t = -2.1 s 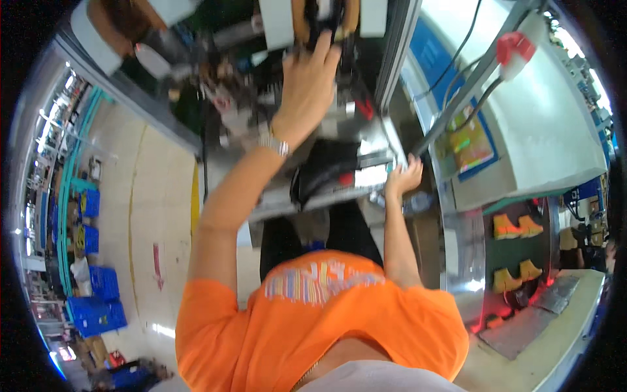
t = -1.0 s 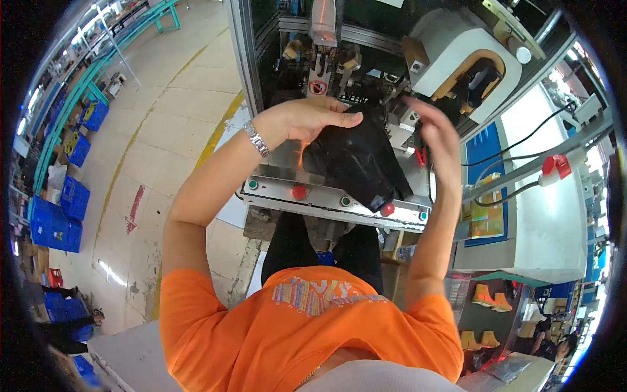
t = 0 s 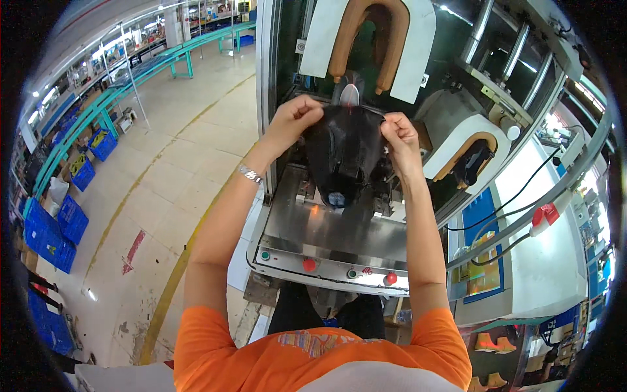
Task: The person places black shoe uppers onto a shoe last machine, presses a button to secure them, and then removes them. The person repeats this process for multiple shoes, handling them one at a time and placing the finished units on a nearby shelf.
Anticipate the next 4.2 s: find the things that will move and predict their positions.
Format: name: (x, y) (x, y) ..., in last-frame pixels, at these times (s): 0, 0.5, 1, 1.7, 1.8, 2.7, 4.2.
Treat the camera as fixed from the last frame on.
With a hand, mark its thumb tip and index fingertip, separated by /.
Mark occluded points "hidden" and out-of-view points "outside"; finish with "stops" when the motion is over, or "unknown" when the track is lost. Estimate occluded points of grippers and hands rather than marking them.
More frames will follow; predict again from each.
black leather boot upper: (345, 152) (348, 117) (343, 121) (348, 105) (350, 104) (352, 111) (361, 109)
left hand: (323, 115)/(325, 115) (329, 79)/(333, 83) (319, 101)/(311, 94) (344, 160)/(355, 132) (343, 160)/(355, 132) (337, 166)/(348, 136) (346, 166)/(357, 135)
right hand: (381, 124)/(382, 120) (373, 93)/(374, 92) (364, 130)/(358, 135) (339, 152)/(331, 150) (339, 152)/(331, 150) (295, 212)/(299, 200) (334, 261)/(336, 248)

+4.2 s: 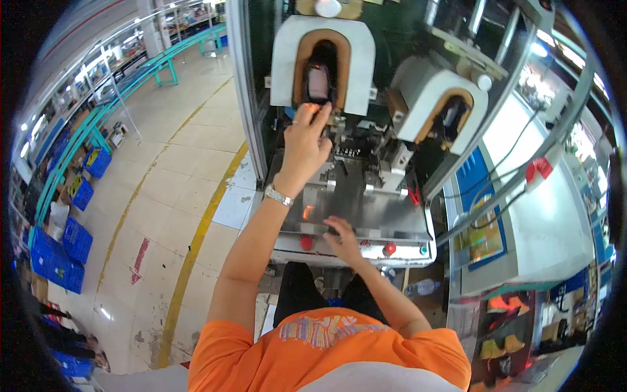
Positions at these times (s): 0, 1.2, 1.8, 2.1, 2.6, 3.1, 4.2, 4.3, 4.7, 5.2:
black leather boot upper: (450, 118) (450, 118) (450, 118) (450, 118) (450, 118) (454, 155) (519, 320) (519, 309) hidden hidden
black leather boot upper: hidden (498, 315) (510, 326) (492, 293) (359, 206) (346, 210) (346, 210) (346, 210) (346, 210) (343, 206)
left hand: (321, 136)/(327, 106) (346, 226)/(348, 217) (408, 258)/(413, 258) (446, 296)/(448, 309) (366, 211)/(369, 218) (423, 227)/(413, 196) (399, 273)/(402, 272) (395, 269)/(397, 268) (370, 263)/(372, 257) (335, 263)/(337, 257)
right hand: (327, 235)/(327, 221) (484, 336)/(477, 333) (520, 325)/(518, 322) (501, 323)/(495, 312) (454, 229)/(458, 218) (476, 182)/(476, 169) (528, 322)/(528, 326) (520, 310)/(522, 311) (435, 270)/(434, 264) (360, 197)/(368, 191)

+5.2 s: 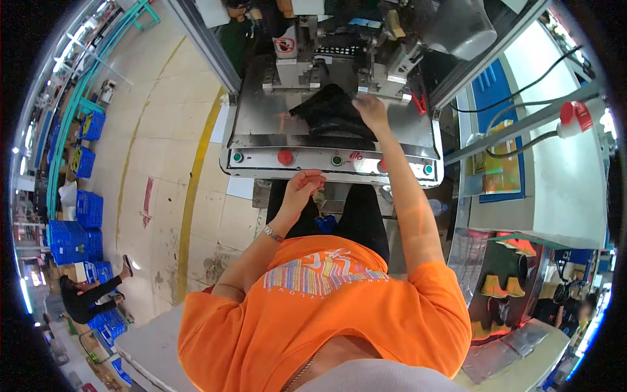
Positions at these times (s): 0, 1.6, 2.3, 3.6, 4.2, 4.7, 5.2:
black leather boot upper: (263, 14) (263, 14) (263, 14) (298, 61) (441, 240) (460, 254) (481, 282)
black leather boot upper: (333, 113) (305, 161) (298, 174) (240, 209) (389, 248) (426, 269) (489, 245)
left hand: (319, 182)/(323, 174) (284, 122)/(302, 118) (282, 128)/(295, 130) (235, 132)/(250, 122) (436, 236)/(427, 237) (459, 256)/(454, 258) (512, 221)/(511, 212)
right hand: (353, 102)/(365, 96) (336, 132)/(328, 120) (318, 144)/(311, 139) outside (414, 280)/(449, 265) (433, 282)/(454, 275) (470, 301)/(479, 296)

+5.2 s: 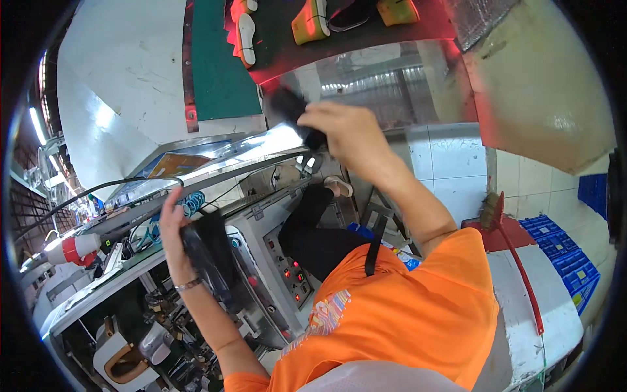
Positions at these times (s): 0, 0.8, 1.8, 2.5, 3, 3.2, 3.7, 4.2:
black leather boot upper: (296, 116) (342, 83) (255, 43) hidden hidden hidden hidden hidden
black leather boot upper: (214, 255) (205, 201) (232, 206) (233, 157) (227, 214) (239, 254) (202, 340) (187, 325)
left hand: (179, 207)/(180, 191) (159, 146)/(142, 149) (164, 151)/(145, 152) (153, 144)/(150, 141) (172, 287)/(183, 272) (227, 330)/(222, 321) outside (196, 381)/(194, 379)
right hand: (333, 130)/(312, 121) (343, 75)/(354, 64) (240, 25)/(241, 25) (233, 104)/(227, 98) (159, 270)/(162, 269) (188, 314)/(190, 313) (188, 376)/(188, 376) (174, 364)/(171, 364)

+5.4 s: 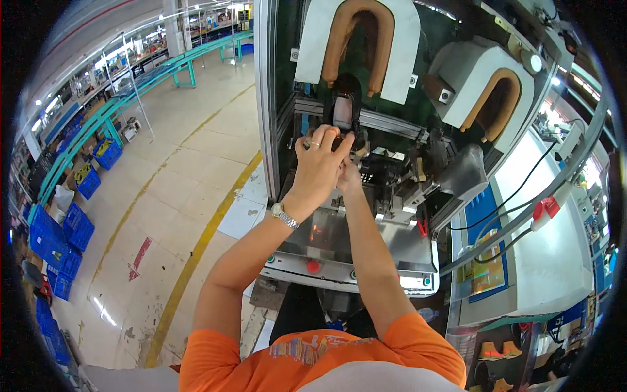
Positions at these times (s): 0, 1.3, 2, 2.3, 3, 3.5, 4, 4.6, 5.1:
black leather boot upper: (486, 376) (486, 376) (486, 376) (486, 376) (484, 380) (455, 299) (412, 270) (468, 240) (454, 169)
black leather boot upper: hidden (501, 368) (501, 368) (500, 367) (511, 369) (463, 320) (378, 239) (390, 248) (390, 248)
left hand: (337, 161)/(351, 136) (248, 245)/(240, 236) (261, 259)/(260, 256) (280, 256)/(278, 253) (254, 249)/(252, 252) (438, 280)/(440, 284) (355, 228)/(354, 229) (450, 206)/(457, 205) (449, 132)/(448, 134)
right hand: (345, 150)/(338, 149) (439, 352)/(440, 350) (489, 369)/(490, 374) (492, 366)/(488, 371) outside/(495, 383) (480, 353)/(462, 325) (420, 270)/(417, 251) (488, 223)/(485, 204) (476, 163)/(475, 160)

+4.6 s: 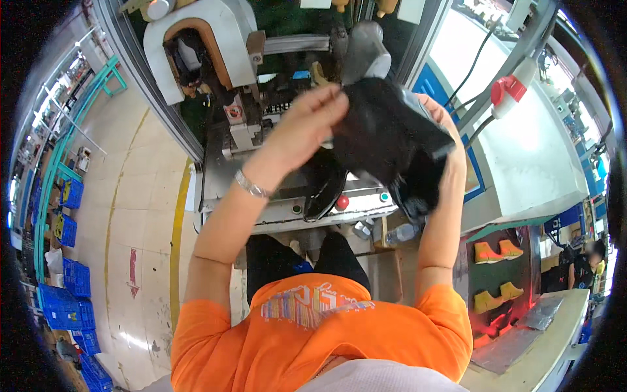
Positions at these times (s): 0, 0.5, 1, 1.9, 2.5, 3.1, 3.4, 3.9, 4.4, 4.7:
black leather boot upper: (392, 137) (359, 62) (359, 60) (356, 62) (352, 46) stops
left hand: (338, 99)/(356, 96) (330, 22)/(333, 25) (380, 131)/(387, 97) (358, 138)/(374, 110) (337, 173)/(347, 164) (336, 209)/(343, 204) (379, 314)/(392, 309) (390, 369)/(403, 370) (402, 371)/(416, 368) (390, 357)/(406, 354)
right hand: (414, 109)/(407, 88) (387, 48)/(385, 45) (360, 112)/(341, 110) (350, 107)/(336, 105) (378, 192)/(393, 188) (381, 195)/(396, 190) (315, 207)/(314, 201) (236, 263)/(241, 263) (241, 261)/(241, 267) (250, 261)/(247, 269)

